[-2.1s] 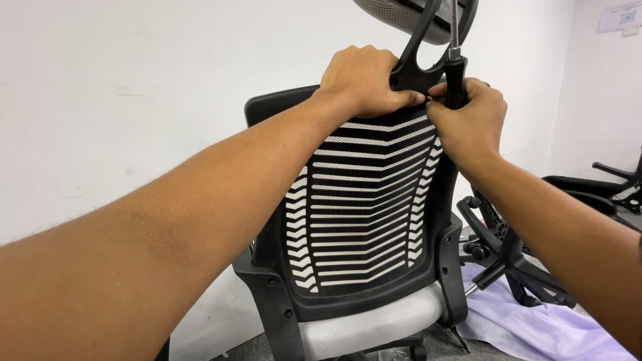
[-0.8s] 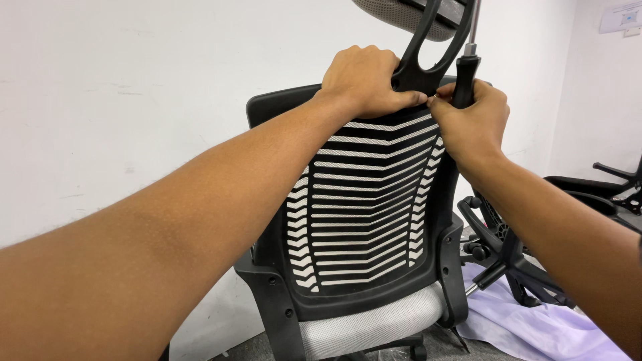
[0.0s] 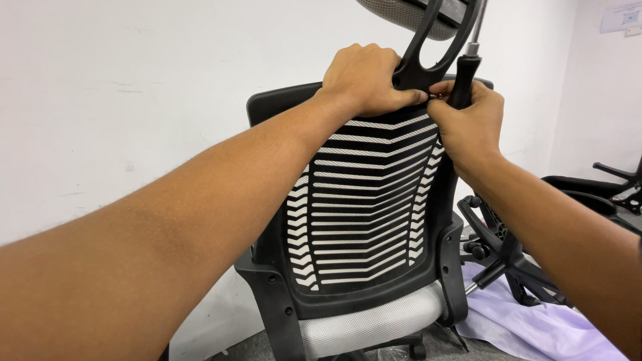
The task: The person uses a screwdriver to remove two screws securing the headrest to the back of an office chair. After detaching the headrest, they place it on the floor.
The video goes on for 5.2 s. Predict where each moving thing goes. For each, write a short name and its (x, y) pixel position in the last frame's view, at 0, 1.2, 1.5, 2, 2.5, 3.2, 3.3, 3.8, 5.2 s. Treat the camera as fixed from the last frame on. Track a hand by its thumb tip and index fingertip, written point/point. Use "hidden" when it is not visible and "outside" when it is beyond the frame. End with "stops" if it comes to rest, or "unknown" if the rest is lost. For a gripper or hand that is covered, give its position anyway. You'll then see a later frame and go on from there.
chair headrest with black bracket: (423, 24) (427, 22) (408, 15) (386, 22) (295, 14) (162, 195) (176, 244) (215, 324) (377, 309)
black-handled screwdriver: (468, 61) (519, 70) (513, 39) (488, 31) (415, 24) (304, 197) (294, 230) (291, 315) (501, 331)
brass screw: (437, 96) (464, 72) (459, 38) (434, 39) (360, 35) (259, 196) (249, 234) hidden hidden
left hand: (423, 101)/(388, 90) (424, 102)/(382, 96) (421, 89)/(378, 94) (413, 62)/(375, 88) (337, 62)/(322, 101) (181, 172)/(221, 188) (183, 217)/(226, 228) (220, 304)/(260, 306) (436, 280)/(456, 287)
right hand: (431, 103)/(434, 95) (480, 63)/(468, 80) (478, 32)/(459, 52) (454, 30)/(436, 47) (379, 25)/(365, 42) (269, 201)/(259, 208) (260, 237)/(251, 239) (269, 328)/(259, 336) (476, 326)/(465, 331)

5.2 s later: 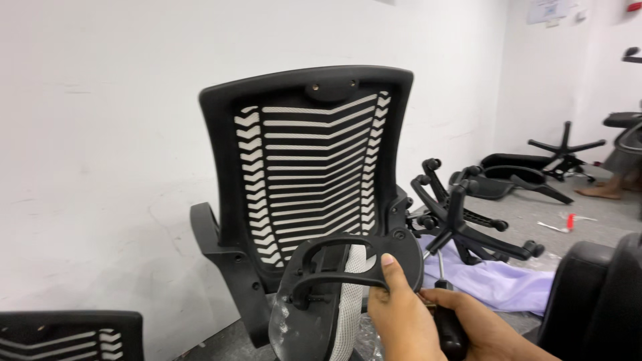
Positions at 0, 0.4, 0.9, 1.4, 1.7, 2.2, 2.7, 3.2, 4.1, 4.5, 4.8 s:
chair headrest with black bracket: (331, 286) (430, 293) (464, 301) (471, 292) (465, 286) (394, 237) (310, 215) (214, 243) (131, 294) (161, 330) (156, 344)
black-handled screwdriver: (444, 293) (631, 337) outside outside outside (509, 235) (385, 196) (297, 212) (222, 254) (230, 287) (214, 311)
left hand: (381, 252)/(401, 258) (538, 291)/(539, 292) outside outside (617, 357)/(599, 351) (477, 328)/(474, 323) (361, 319)/(359, 309) (234, 246)/(249, 232) (132, 273)/(169, 270) (146, 313)/(184, 310) (131, 344)/(169, 333)
right hand: (423, 291)/(414, 298) (602, 346)/(580, 346) outside outside outside (484, 250)/(492, 275) (347, 224)/(370, 222) (264, 250)/(281, 243) (181, 294)/(193, 266) (202, 323)/(210, 301) (186, 357)/(196, 321)

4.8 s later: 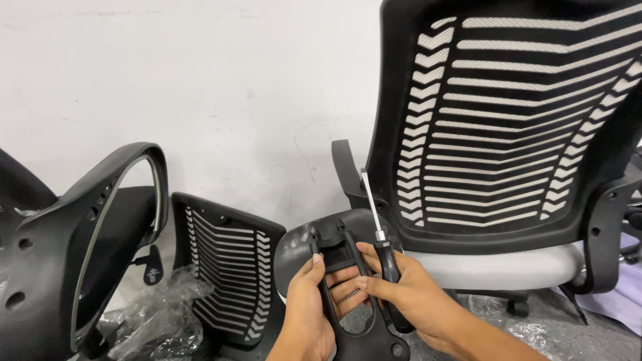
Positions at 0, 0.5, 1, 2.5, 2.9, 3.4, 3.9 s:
chair headrest with black bracket: (336, 261) (303, 300) (289, 350) outside stops
black-handled screwdriver: (383, 249) (340, 275) (315, 322) (294, 231) (275, 245) (299, 285) (353, 335)
loose slatted mesh chair backrest: (229, 273) (229, 273) (229, 273) (227, 256) (216, 269) (205, 252) (210, 298)
left hand: (314, 253)/(339, 255) (291, 287)/(315, 297) (270, 328)/(289, 337) (262, 229)/(273, 236) (251, 244)/(251, 252) (219, 265)/(217, 259) (160, 328)/(183, 315)
right hand: (361, 281)/(360, 252) (319, 306)/(316, 299) (303, 353)/(295, 346) (283, 246)/(286, 229) (262, 265)/(252, 256) (274, 286)/(281, 305) (330, 346)/(346, 358)

